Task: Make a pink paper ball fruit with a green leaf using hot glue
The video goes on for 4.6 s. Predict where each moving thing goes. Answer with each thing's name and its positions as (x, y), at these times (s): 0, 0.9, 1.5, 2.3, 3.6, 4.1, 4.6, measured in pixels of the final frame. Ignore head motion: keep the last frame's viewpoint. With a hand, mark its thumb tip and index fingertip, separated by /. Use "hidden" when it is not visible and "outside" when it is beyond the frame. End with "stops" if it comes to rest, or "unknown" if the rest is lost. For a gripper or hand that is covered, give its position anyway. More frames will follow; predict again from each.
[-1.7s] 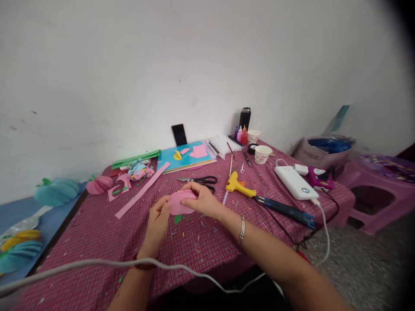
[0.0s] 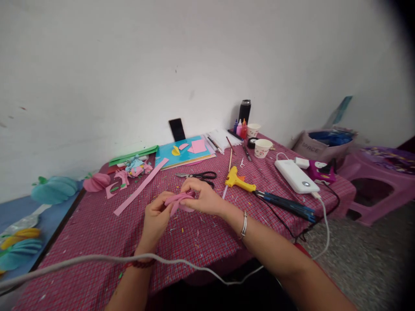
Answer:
pink paper fruit with green leaf: (179, 201) (172, 199) (170, 236) outside outside outside outside
black-handled scissors: (197, 176) (197, 176) (198, 178) outside outside outside outside
left hand: (176, 201)/(179, 199) (181, 201)/(176, 196) (176, 231)/(171, 228) outside outside outside outside
right hand: (179, 203)/(182, 198) (183, 191)/(185, 193) (200, 180)/(201, 174) outside/(240, 288) outside outside outside

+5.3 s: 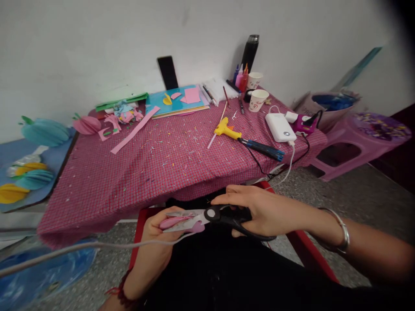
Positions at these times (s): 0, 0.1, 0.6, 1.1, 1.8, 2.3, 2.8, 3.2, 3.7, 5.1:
pink paper fruit with green leaf: (182, 225) (182, 225) (183, 224) (185, 225) (188, 226) (187, 223) (173, 214) (166, 212) (103, 186) (176, 168)
black-handled scissors: (217, 215) (217, 215) (216, 214) (217, 215) (215, 215) (214, 212) (184, 142) (193, 150) (184, 150) (187, 144)
left hand: (192, 224)/(187, 213) (191, 223)/(186, 212) (191, 219)/(186, 212) (194, 227)/(189, 216) (197, 221)/(191, 214) (193, 212)/(190, 211) (176, 206)/(174, 202) (164, 205)/(161, 203) (98, 179)/(93, 182) (182, 170)/(176, 163)
right hand: (232, 235)/(210, 207) (232, 236)/(210, 209) (229, 231)/(210, 209) (232, 237)/(211, 206) (228, 235)/(210, 211) (225, 228)/(211, 212) (195, 150)/(185, 140) (202, 158)/(194, 147) (191, 156)/(184, 150) (185, 167)/(193, 168)

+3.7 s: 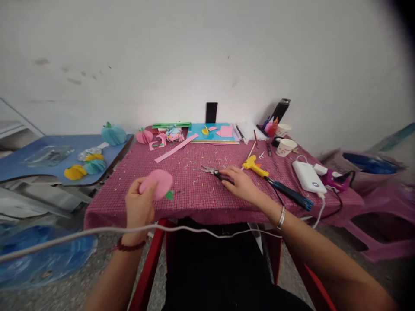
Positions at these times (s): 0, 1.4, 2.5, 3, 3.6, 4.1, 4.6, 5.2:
pink paper fruit with green leaf: (158, 185) (220, 187) (220, 202) (207, 197) (207, 196) (220, 199) stops
black-handled scissors: (219, 174) (225, 170) (225, 170) (220, 172) (234, 175) (252, 206) stops
left hand: (157, 179)/(152, 180) (221, 190)/(216, 183) (219, 208)/(212, 201) (209, 187)/(201, 187) (211, 188)/(202, 185) (227, 194)/(217, 191) stops
right hand: (223, 180)/(218, 174) (231, 188)/(236, 191) (225, 199)/(223, 201) (226, 184)/(222, 177) (233, 184)/(229, 168) (255, 226)/(246, 201) (252, 227)/(243, 201) (252, 225)/(243, 200)

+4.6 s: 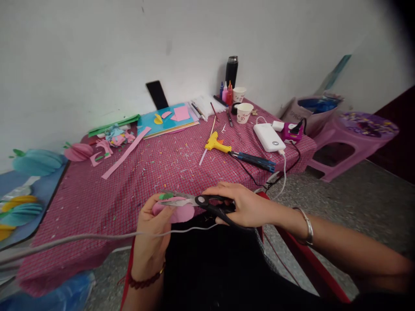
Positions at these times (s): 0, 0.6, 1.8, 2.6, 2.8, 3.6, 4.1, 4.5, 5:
pink paper fruit with green leaf: (175, 210) (175, 210) (175, 209) (176, 209) (175, 209) (182, 208) stops
left hand: (179, 200)/(171, 197) (178, 201)/(170, 200) (181, 199)/(167, 193) (181, 200)/(165, 178) (181, 200)/(165, 177) (188, 200)/(167, 174) (190, 199)/(169, 173) (193, 200)/(161, 170) (187, 195)/(169, 177)
right hand: (216, 223)/(201, 198) (216, 220)/(201, 196) (220, 216)/(205, 197) (221, 214)/(205, 197) (221, 216)/(205, 199) (221, 221)/(206, 197) stops

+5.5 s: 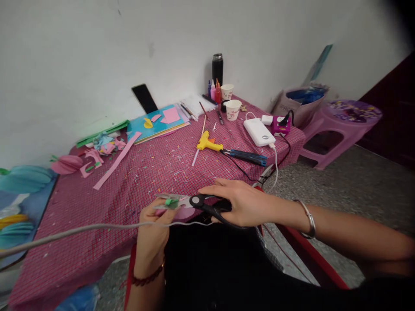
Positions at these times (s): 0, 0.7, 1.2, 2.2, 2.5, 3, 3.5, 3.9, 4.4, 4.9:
pink paper fruit with green leaf: (176, 211) (158, 214) (159, 217) (164, 221) (164, 220) (167, 218) (169, 217) (168, 218) (169, 220) (166, 214)
black-handled scissors: (202, 202) (214, 192) (213, 200) (213, 201) (215, 201) (216, 199) (217, 198) (201, 173) (181, 173) (181, 173)
left hand: (181, 205)/(174, 204) (156, 203)/(152, 201) (159, 208)/(158, 209) (164, 212)/(163, 211) (167, 210)/(164, 211) (170, 209)/(164, 205) (171, 207)/(165, 208) (166, 208)/(162, 208) (173, 211)/(170, 209) (169, 207)/(165, 207)
right hand: (214, 218)/(198, 194) (223, 206)/(206, 185) (222, 214)/(204, 194) (224, 215)/(204, 197) (226, 214)/(205, 197) (226, 205)/(208, 195) (232, 200)/(211, 189) (212, 184)/(200, 172) (171, 207)/(178, 209) (174, 212)/(180, 210)

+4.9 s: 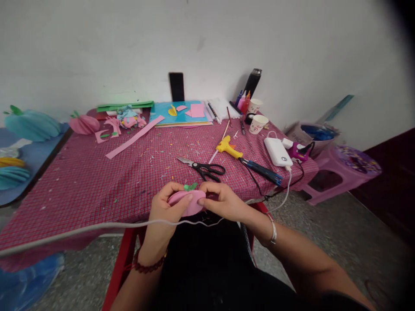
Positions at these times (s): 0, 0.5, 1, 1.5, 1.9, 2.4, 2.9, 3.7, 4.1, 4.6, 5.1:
pink paper fruit with green leaf: (187, 201) (193, 190) (207, 200) (201, 200) (195, 198) (194, 197) (180, 197) (180, 201) (182, 204) (185, 204) (188, 205)
black-handled scissors: (201, 167) (201, 167) (201, 167) (201, 167) (201, 167) (201, 167) (201, 168) (230, 191) (229, 202) (231, 202) (233, 203)
left hand: (191, 195)/(185, 194) (188, 193)/(179, 196) (194, 196)/(190, 177) (194, 202)/(199, 194) (194, 199)/(193, 191) (195, 196)/(189, 200) (186, 189)/(178, 188) (184, 194)/(181, 194) (187, 198)/(185, 197) (190, 198)/(186, 197) (193, 199)/(191, 194)
right hand: (198, 201)/(202, 201) (207, 186)/(202, 180) (202, 189)/(191, 191) (231, 192)/(204, 182) (206, 199)/(212, 202) (201, 196)/(209, 202) (210, 175)/(206, 172) (244, 221)/(227, 185) (243, 228)/(224, 197) (245, 220)/(228, 195) (248, 218)/(231, 195)

